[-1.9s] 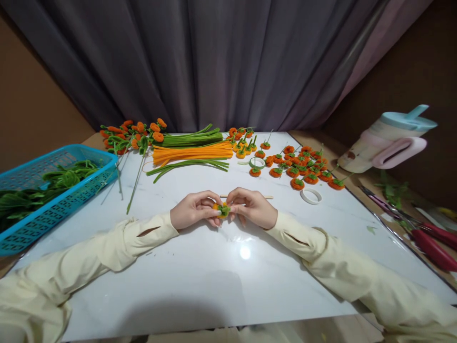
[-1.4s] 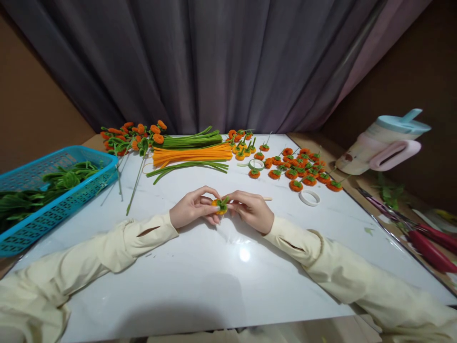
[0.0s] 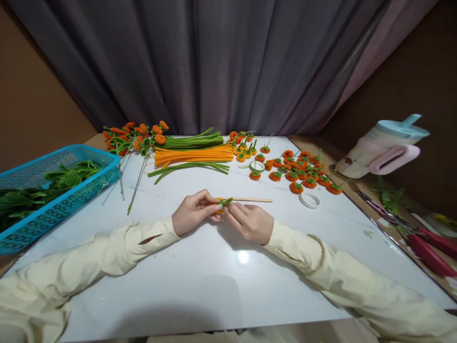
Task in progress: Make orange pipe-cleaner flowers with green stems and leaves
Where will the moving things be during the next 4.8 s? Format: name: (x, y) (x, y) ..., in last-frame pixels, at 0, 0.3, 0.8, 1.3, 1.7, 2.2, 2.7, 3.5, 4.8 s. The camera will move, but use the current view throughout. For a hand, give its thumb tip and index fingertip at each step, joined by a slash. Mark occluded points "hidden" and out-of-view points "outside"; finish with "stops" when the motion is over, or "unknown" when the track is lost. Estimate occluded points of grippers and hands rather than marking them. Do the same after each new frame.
left hand: (222, 207)/(215, 206) (220, 201)/(219, 192) (220, 205)/(222, 197) (220, 214)/(224, 201) (219, 213)/(224, 205) (221, 205)/(221, 194) (221, 209)/(227, 199) stops
right hand: (229, 217)/(224, 211) (230, 215)/(222, 205) (226, 211)/(224, 200) (224, 213)/(225, 203) (222, 215)/(225, 205) (222, 214)/(221, 207) (223, 211)/(227, 212) (220, 219)/(228, 207) (222, 213)/(231, 204)

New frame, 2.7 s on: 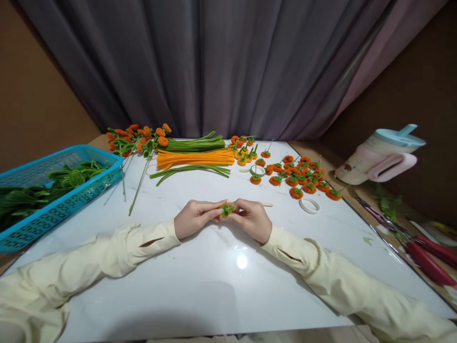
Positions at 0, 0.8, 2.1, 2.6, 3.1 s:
right hand: (224, 214)/(228, 215) (221, 222)/(229, 210) (223, 216)/(232, 207) (232, 210)/(227, 207) (233, 216)/(223, 209)

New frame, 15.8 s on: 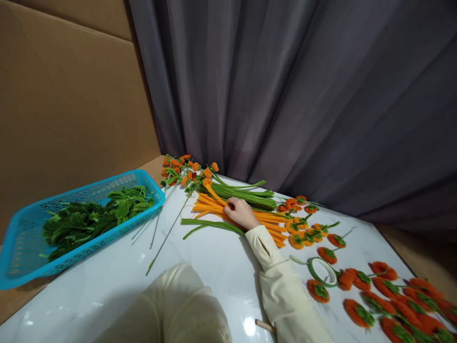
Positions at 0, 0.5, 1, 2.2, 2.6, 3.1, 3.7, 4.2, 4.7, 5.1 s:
orange pipe cleaner: (223, 202) (251, 169) (323, 209) (273, 238) (285, 222) (156, 289) (194, 328) (193, 332) (176, 320) (182, 330)
orange pipe cleaner: (224, 202) (253, 169) (333, 210) (267, 231) (291, 220) hidden outside outside outside outside
right hand: (227, 207)/(226, 209) (250, 181)/(248, 185) (333, 181)/(321, 187) (344, 195)/(304, 179) (360, 181)/(315, 177) outside/(430, 242) (276, 325)/(269, 339) (273, 320)/(266, 334) (274, 318)/(269, 336) (276, 319)/(270, 334)

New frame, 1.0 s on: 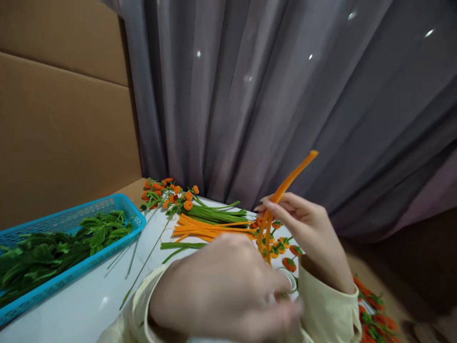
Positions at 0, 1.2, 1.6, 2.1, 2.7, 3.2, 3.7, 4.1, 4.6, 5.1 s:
orange pipe cleaner: (264, 221) (233, 242) (241, 230) (152, 289) outside outside (158, 339) outside outside outside
orange pipe cleaner: (269, 221) (230, 237) (244, 229) (347, 309) outside outside outside outside outside outside
left hand: (293, 264)/(274, 276) (267, 203)/(269, 199) (268, 207)/(278, 199) (244, 249)/(248, 252) (244, 307)/(235, 319) (243, 315)/(235, 328) (243, 318)/(233, 335) (242, 320)/(234, 335) (242, 319)/(233, 339) (241, 320)/(228, 336)
right hand: (267, 203)/(264, 206) (266, 212)/(250, 203) (273, 203)/(257, 201) (314, 226)/(304, 234) (245, 325)/(241, 342) (244, 322)/(239, 338) (244, 321)/(241, 339) (245, 320)/(241, 337) (244, 322)/(239, 338) (241, 325)/(235, 342)

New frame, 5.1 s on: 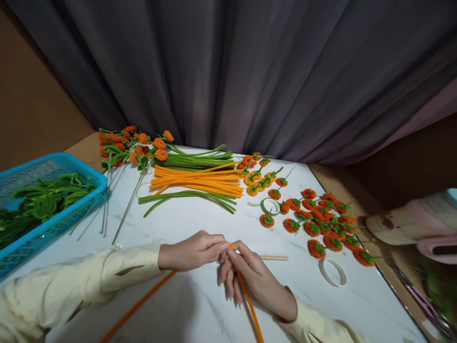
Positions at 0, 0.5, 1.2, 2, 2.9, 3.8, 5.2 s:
orange pipe cleaner: (156, 288) (157, 287) (158, 287) (156, 289) (154, 291) (154, 291) (147, 293)
left hand: (228, 246)/(219, 259) (227, 247)/(220, 260) (226, 250)/(218, 261) (223, 252)/(216, 261) (225, 254)/(215, 261) (224, 254)/(215, 261) (223, 258)/(212, 263)
right hand: (229, 249)/(225, 260) (231, 247)/(228, 261) (230, 248)/(227, 262) (227, 251)/(224, 264) (228, 254)/(222, 263) (230, 253)/(226, 265) (229, 256)/(226, 277)

